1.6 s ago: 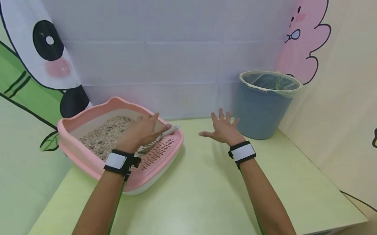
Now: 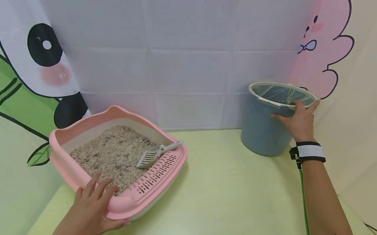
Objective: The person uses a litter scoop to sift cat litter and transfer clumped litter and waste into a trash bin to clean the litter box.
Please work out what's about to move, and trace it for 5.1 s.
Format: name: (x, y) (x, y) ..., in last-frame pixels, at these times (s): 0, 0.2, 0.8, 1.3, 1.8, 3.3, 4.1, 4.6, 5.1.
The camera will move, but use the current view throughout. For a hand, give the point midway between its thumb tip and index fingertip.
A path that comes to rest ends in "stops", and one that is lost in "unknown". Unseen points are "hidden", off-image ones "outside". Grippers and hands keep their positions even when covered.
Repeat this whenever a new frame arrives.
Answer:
blue trash bin with liner: (273, 119) (272, 118) (264, 119) (249, 121) (231, 122) (209, 125) (210, 121) stops
white slotted litter scoop: (157, 154) (157, 154) (157, 154) (157, 154) (157, 154) (157, 154) (155, 154) (155, 153) (154, 141)
right hand: (278, 109) (275, 110) (268, 117) (252, 119) (236, 122) (211, 109) (156, 146) (158, 149) (157, 136)

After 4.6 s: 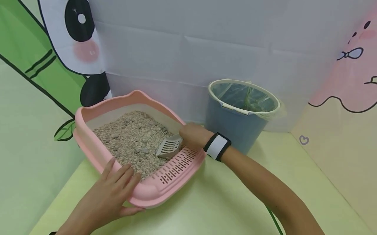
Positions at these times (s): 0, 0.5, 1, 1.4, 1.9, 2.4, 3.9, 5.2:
white slotted litter scoop: (174, 145) (174, 133) (179, 136) (178, 137) (178, 136) (174, 138) (167, 146) (142, 163)
right hand: (179, 142) (179, 128) (175, 127) (171, 127) (176, 125) (174, 131) (167, 139) (142, 156)

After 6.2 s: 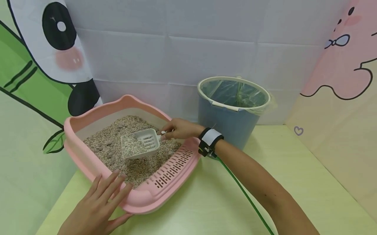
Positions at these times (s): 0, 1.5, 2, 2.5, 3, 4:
white slotted litter scoop: (145, 142) (124, 116) (127, 127) (150, 134) (158, 132) (136, 120)
right hand: (154, 137) (137, 122) (140, 127) (156, 129) (163, 127) (151, 118)

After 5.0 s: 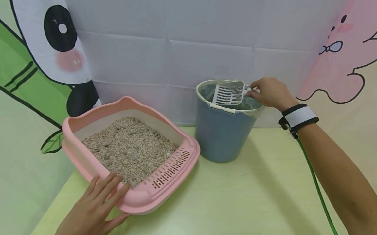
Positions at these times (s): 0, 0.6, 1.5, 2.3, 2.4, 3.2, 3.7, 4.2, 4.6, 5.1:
white slotted litter scoop: (234, 93) (238, 96) (210, 76) (163, 114) (162, 124) (165, 138) (162, 138) (159, 138) (157, 140) (150, 144)
right hand: (242, 92) (246, 93) (223, 77) (171, 111) (167, 117) (154, 121) (161, 127) (158, 130) (157, 131) (151, 136)

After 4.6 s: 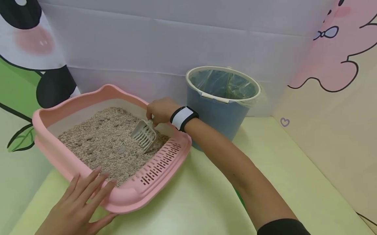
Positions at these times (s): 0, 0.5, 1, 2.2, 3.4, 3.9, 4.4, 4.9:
white slotted litter scoop: (145, 133) (139, 138) (131, 144) (112, 153) (120, 107) (121, 116) (122, 121) (121, 82)
left hand: (109, 200) (108, 200) (108, 200) (109, 201) (133, 203) (154, 191) (146, 193) (145, 192)
right hand: (145, 124) (139, 129) (132, 136) (119, 143) (137, 111) (138, 117) (138, 119) (145, 87)

